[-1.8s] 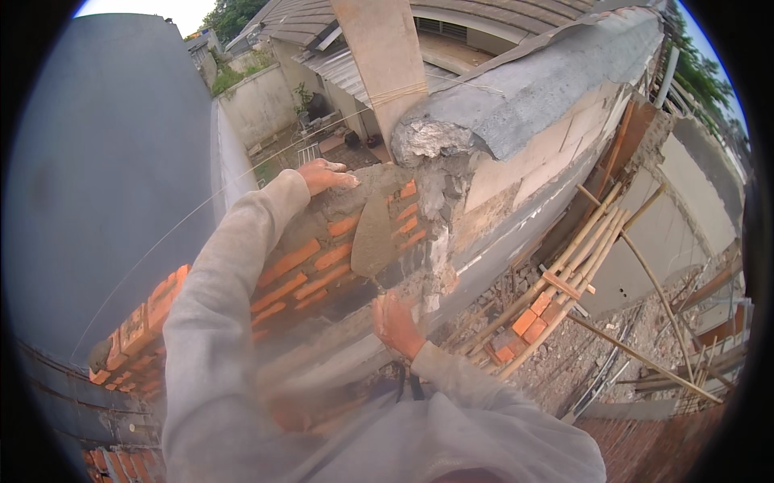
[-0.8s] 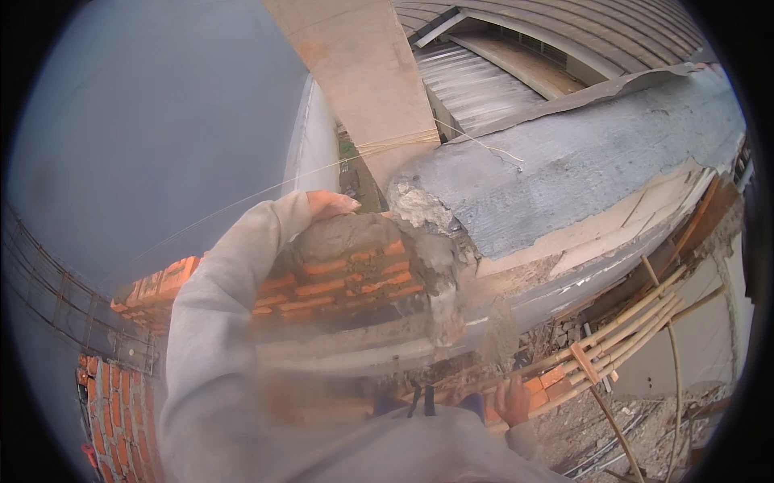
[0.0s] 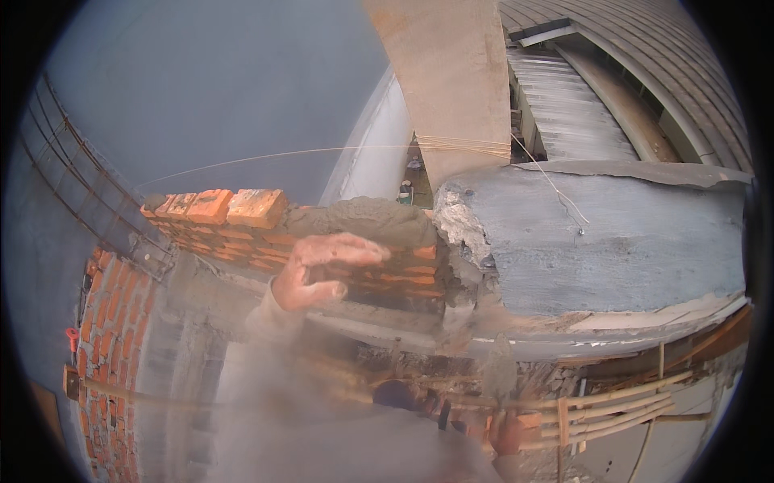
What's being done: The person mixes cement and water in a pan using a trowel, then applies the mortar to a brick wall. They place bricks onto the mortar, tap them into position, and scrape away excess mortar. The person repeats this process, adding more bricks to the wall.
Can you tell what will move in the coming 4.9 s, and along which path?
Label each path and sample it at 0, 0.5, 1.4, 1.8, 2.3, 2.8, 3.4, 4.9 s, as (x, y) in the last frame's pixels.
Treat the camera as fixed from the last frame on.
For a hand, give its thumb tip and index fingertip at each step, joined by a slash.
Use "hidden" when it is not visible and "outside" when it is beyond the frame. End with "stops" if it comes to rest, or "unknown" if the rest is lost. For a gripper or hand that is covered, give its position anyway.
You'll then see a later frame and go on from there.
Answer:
pointed steel trowel with wooden handle: (498, 377) (452, 347) (303, 213) (326, 212) (344, 209) (325, 239) (472, 321) (412, 366)
left hand: (344, 297)/(374, 260) (400, 359)/(417, 345) (333, 346)/(342, 334) (345, 357)/(358, 344) (352, 345)/(365, 334) (350, 354)/(364, 342) (400, 364)/(416, 356) (392, 379)/(388, 373)
right hand: (495, 416)/(505, 411) (492, 422)/(499, 402) (363, 228)/(364, 224) (368, 220)/(400, 219) (374, 188)/(417, 200) (373, 294)/(371, 269) (476, 385)/(489, 383) (487, 431)/(487, 445)

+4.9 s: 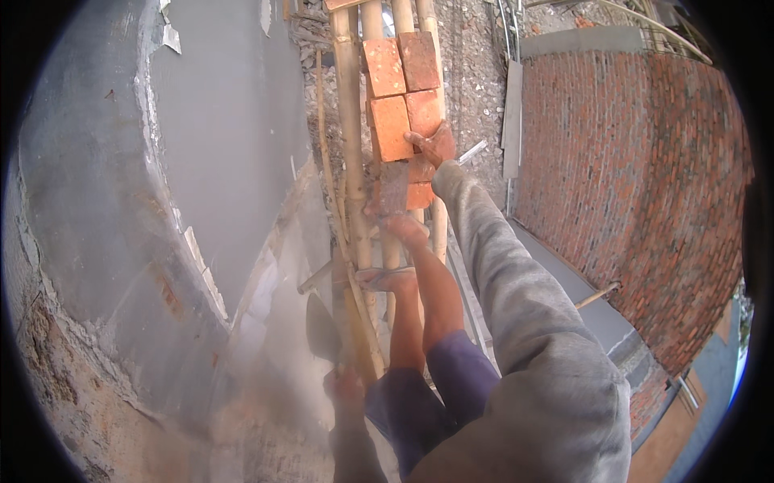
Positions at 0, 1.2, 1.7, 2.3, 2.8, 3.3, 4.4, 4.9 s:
orange clay brick: (423, 114) (364, 481) hidden hidden hidden hidden hidden hidden
left hand: (355, 368)/(349, 369) (346, 464)/(355, 423) (363, 477)/(369, 461) outside/(398, 480) outside unknown
right hand: (410, 137)/(438, 125) (398, 430)/(338, 391) outside unknown

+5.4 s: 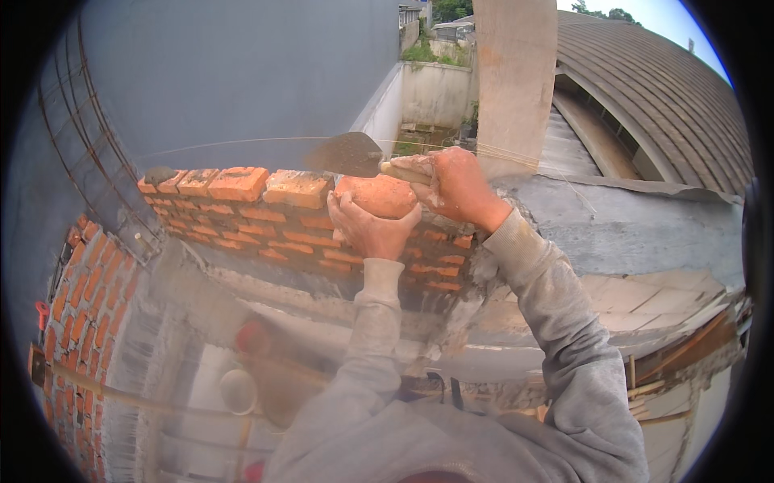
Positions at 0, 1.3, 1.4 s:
pointed steel trowel with wooden handle: (351, 155) (435, 175) (437, 199)
left hand: (411, 204)/(349, 188) (340, 192)/(314, 170) (331, 183)/(313, 161)
right hand: (417, 186)/(394, 161) (466, 279)/(464, 261) (464, 294)/(460, 280)

